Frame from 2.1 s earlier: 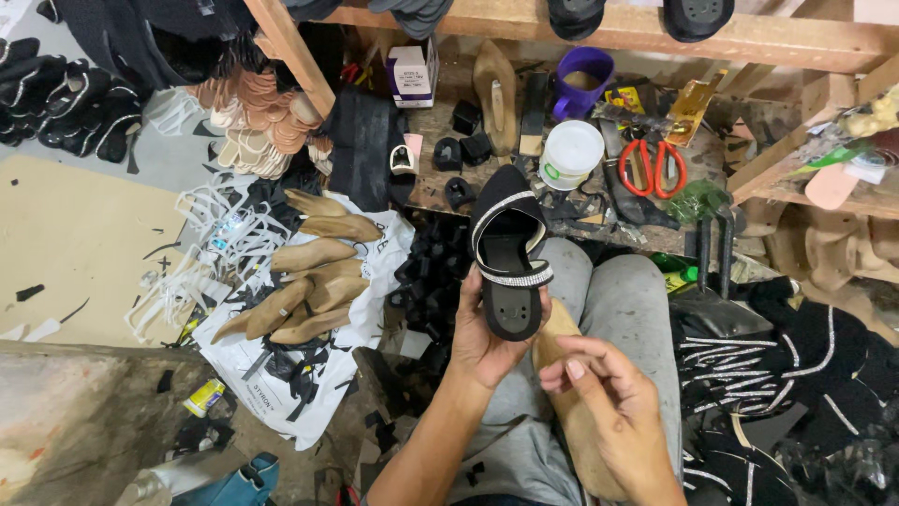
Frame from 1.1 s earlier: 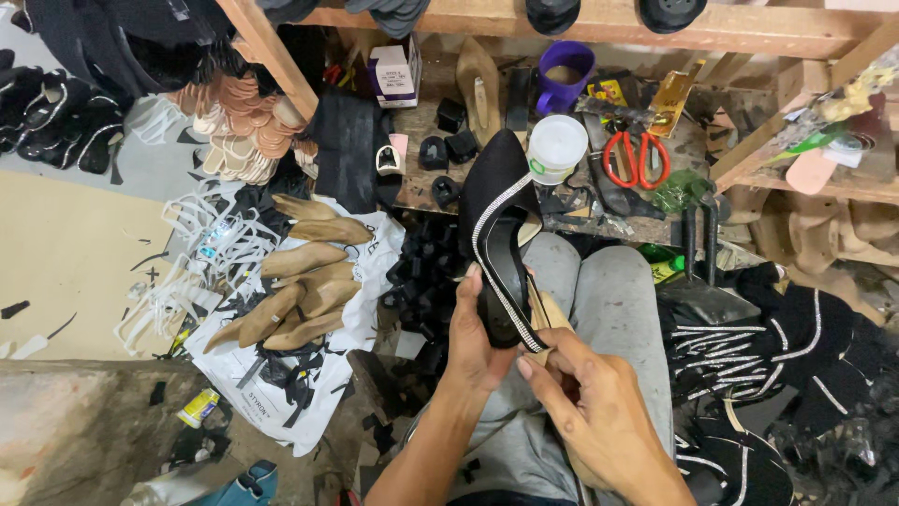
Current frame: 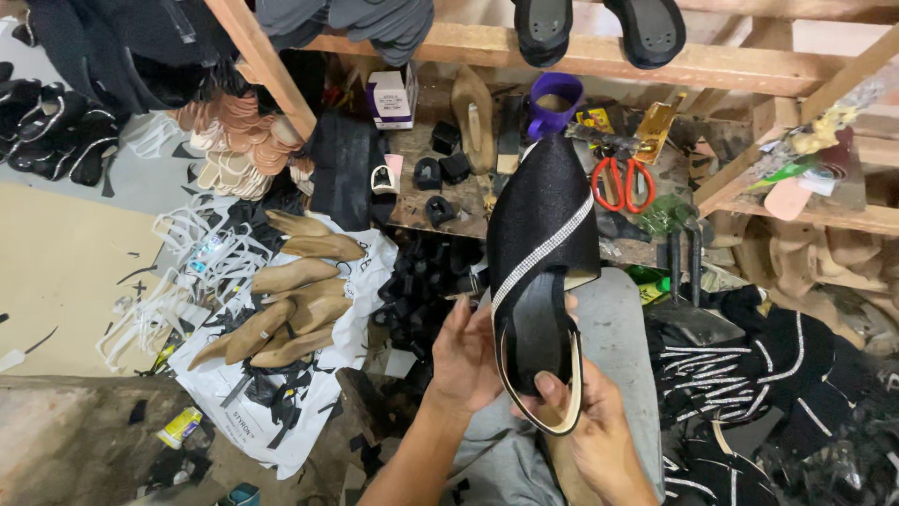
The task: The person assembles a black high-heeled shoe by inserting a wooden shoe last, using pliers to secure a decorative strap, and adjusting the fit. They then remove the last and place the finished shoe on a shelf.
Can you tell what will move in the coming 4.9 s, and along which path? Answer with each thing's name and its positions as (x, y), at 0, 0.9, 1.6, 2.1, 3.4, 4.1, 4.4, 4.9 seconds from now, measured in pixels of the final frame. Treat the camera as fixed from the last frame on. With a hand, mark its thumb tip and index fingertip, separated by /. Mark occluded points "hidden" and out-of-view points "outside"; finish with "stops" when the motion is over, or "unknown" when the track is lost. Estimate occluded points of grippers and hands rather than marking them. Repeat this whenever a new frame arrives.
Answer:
black pointed shoe with rhinestone strap: (542, 274) outside outside outside stops
wooden shoe last: (569, 471) (569, 471) (569, 471) (546, 336) (589, 309) (595, 332) (534, 323) (509, 303)
black pointed insole: (648, 25) (648, 25) (648, 25) (648, 25) outside (511, 311) (484, 296) (473, 282)
left hand: (466, 293)/(548, 288) (510, 299)/(511, 279) (508, 292)/(513, 272) (507, 299)/(511, 284) (540, 303)/(518, 259) (461, 282)/(514, 266) (505, 293)/(524, 281) (506, 305)/(513, 284)
right hand: (544, 377)/(537, 350) outside outside (556, 341)/(551, 311) (650, 112)/(697, 57) (584, 368)/(609, 312) (544, 352)/(555, 303) (552, 108)/(602, 67)

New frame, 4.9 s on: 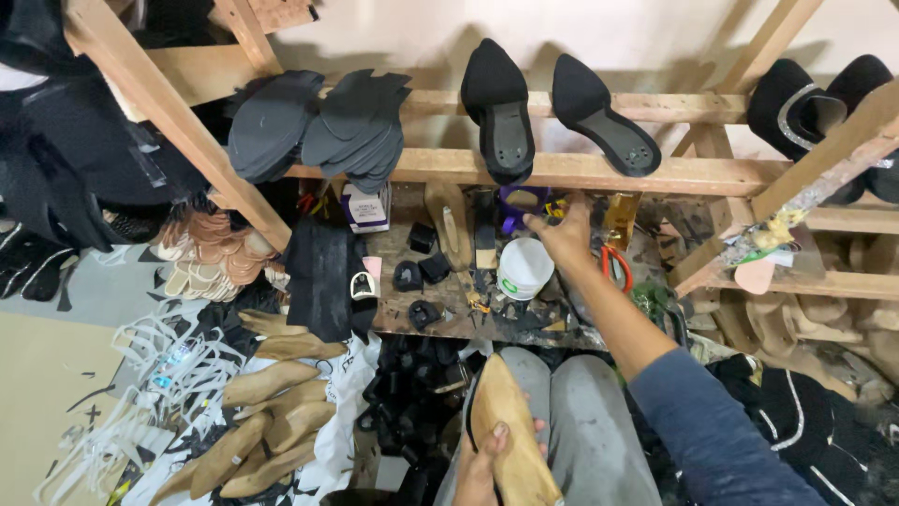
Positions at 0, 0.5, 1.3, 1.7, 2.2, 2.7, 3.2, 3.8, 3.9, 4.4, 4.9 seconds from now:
wooden shoe last: (508, 436) (504, 417) (507, 419) (510, 419) (506, 417) (507, 424) (518, 448) (534, 475) stops
purple plastic mug: (521, 207) (521, 204) (523, 204) (514, 210) (508, 209) (540, 216) outside outside outside outside outside
right hand: (523, 214)/(564, 175) (503, 206)/(543, 181) (509, 194)/(520, 173) (503, 229)/(518, 190) (517, 220)/(514, 226) (573, 228)/(570, 238) outside outside outside outside outside

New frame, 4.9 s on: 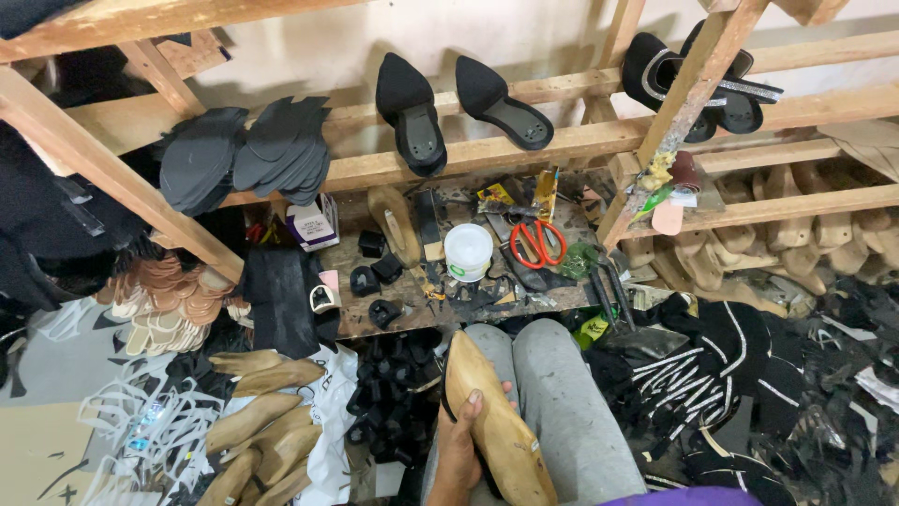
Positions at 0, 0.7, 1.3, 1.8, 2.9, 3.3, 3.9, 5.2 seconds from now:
wooden shoe last: (499, 420) (489, 416) (477, 397) (474, 400) (517, 399) (520, 403) (518, 420) (490, 380)
black pointed insole: (445, 394) (441, 392) (442, 390) (441, 394) (459, 332) (460, 339) (459, 370) hidden
purple plastic mug: (667, 499) (576, 316) (469, 194) (451, 198) stops
left hand: (477, 395)/(478, 367) (473, 395)/(474, 370) (472, 397)/(469, 367) (470, 402)/(463, 370) (432, 361)/(492, 313) (435, 375)/(512, 326) (491, 410)/(525, 350) (435, 331)/(481, 313)
right hand: outside/(774, 499) (654, 321)/(660, 336) (492, 193)/(490, 207) (480, 204)/(479, 199) (553, 470)/(576, 420) (553, 480)/(580, 430) (534, 492)/(572, 442) (520, 501)/(536, 390)

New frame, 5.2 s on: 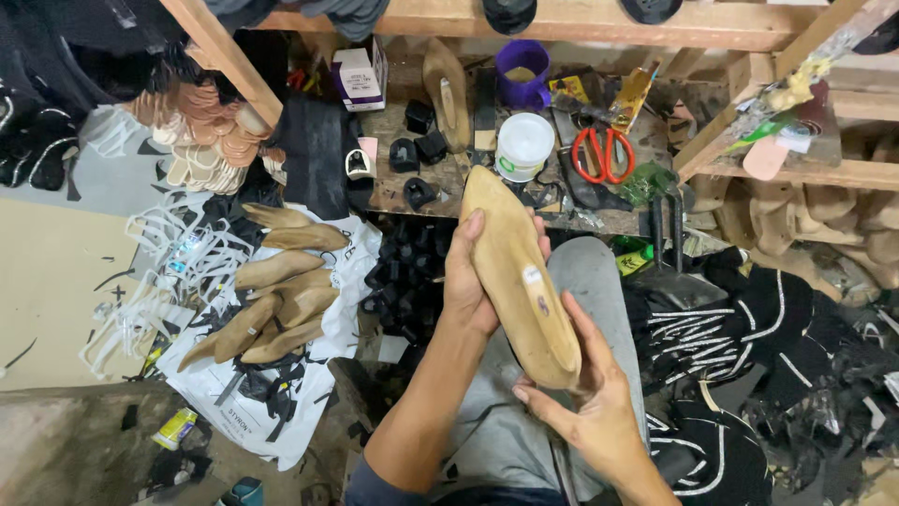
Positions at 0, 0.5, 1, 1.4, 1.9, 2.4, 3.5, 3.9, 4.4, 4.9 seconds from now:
wooden shoe last: (520, 278) (530, 281) (539, 324) (534, 338) (535, 343) (558, 323) (548, 268) (549, 255) (534, 255) (539, 252)
black pointed insole: hidden (468, 208) (486, 262) (496, 262) (506, 264) (508, 278) (580, 268) (540, 270) (530, 272) (543, 271)
left hand: (473, 215)/(526, 209) (498, 238)/(531, 215) (456, 262)/(547, 236) (465, 273)/(539, 248) (470, 276)/(533, 257) (557, 315)/(558, 257) (569, 236)/(584, 200) (512, 299)/(503, 239) (499, 295)/(493, 248) (501, 294)/(494, 247)
right hand: (520, 395)/(565, 300) (522, 361)/(570, 294) (584, 418)/(553, 341) (566, 441)/(561, 353) (566, 435)/(559, 354) (607, 402)/(558, 339) (601, 322)/(553, 270) (599, 320)/(546, 269) (595, 313)/(545, 272) (647, 187)/(650, 178)

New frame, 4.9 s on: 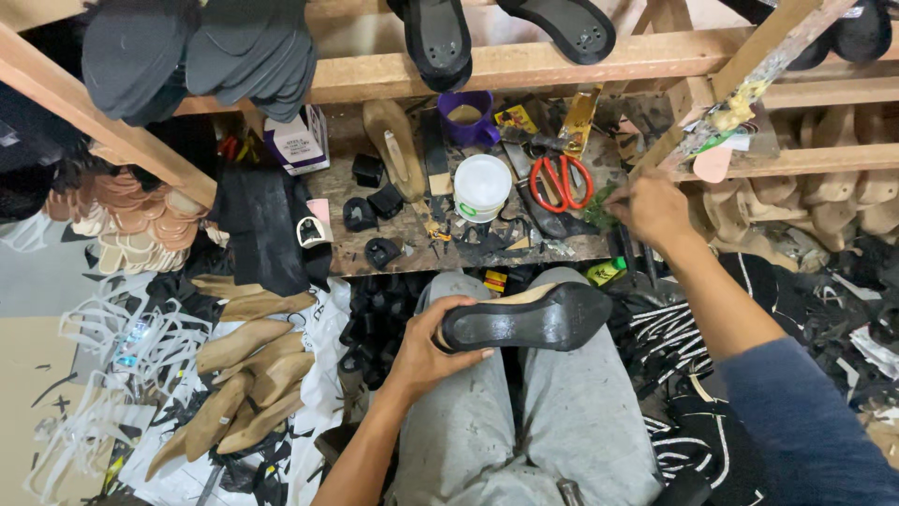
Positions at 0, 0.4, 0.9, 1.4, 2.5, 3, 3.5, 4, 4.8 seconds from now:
wooden shoe last: (520, 302) (520, 298) (526, 299) (525, 300) (527, 299) (490, 320) (489, 326) (487, 323) (532, 305)
black pointed insole: (527, 322) (527, 319) (532, 318) (533, 319) (533, 318) (484, 322) (485, 325) (477, 325) (542, 322)
metal cobbler's hammer with black handle: (569, 493) (569, 493) (569, 493) (569, 493) (569, 493) (569, 493) (569, 493) (569, 493) (595, 429)
right hand: (609, 208)/(610, 198) (604, 203)/(601, 196) (617, 185)/(614, 181) (615, 200)/(615, 187) (611, 196)/(614, 188) (508, 320)/(501, 305) (491, 310)/(491, 301) (485, 317)/(484, 308) (620, 463)/(608, 423)

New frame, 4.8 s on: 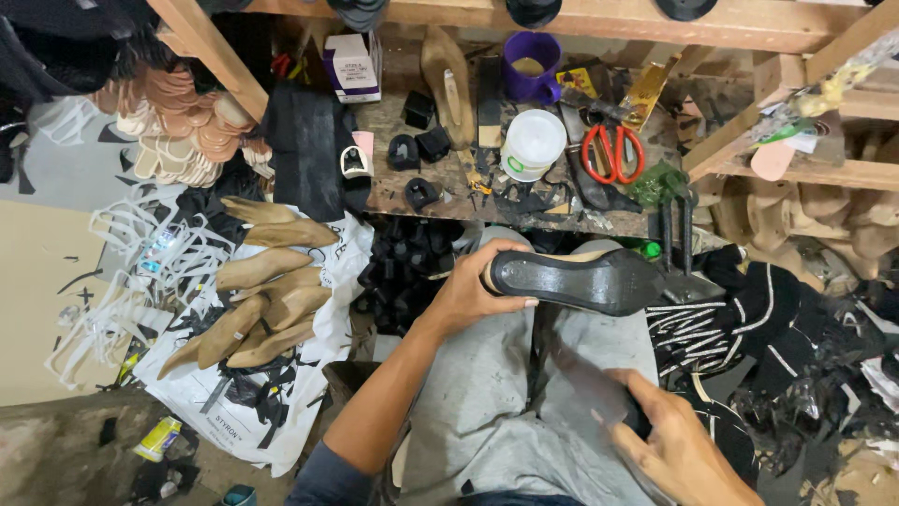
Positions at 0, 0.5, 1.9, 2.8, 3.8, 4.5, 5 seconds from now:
wooden shoe last: (569, 264) (563, 265) (676, 279) (574, 339) (562, 379) (513, 292) (522, 294)
black pointed insole: (576, 282) (554, 279) (665, 255) (560, 226) hidden hidden hidden
metal cobbler's hammer with black handle: (607, 394) (613, 298) (589, 495) stops
left hand: (530, 305)/(526, 255) (528, 303)/(523, 253) (640, 329)/(647, 235) (579, 309)/(621, 264) (542, 306)/(548, 264) (627, 300)/(663, 245) (630, 287)/(662, 243)
right hand: (623, 431)/(617, 393) (578, 320)/(576, 313) (619, 416)/(644, 379) (542, 422)/(607, 384) (595, 300)/(590, 308) (604, 269)/(600, 280) (606, 275)/(602, 273)

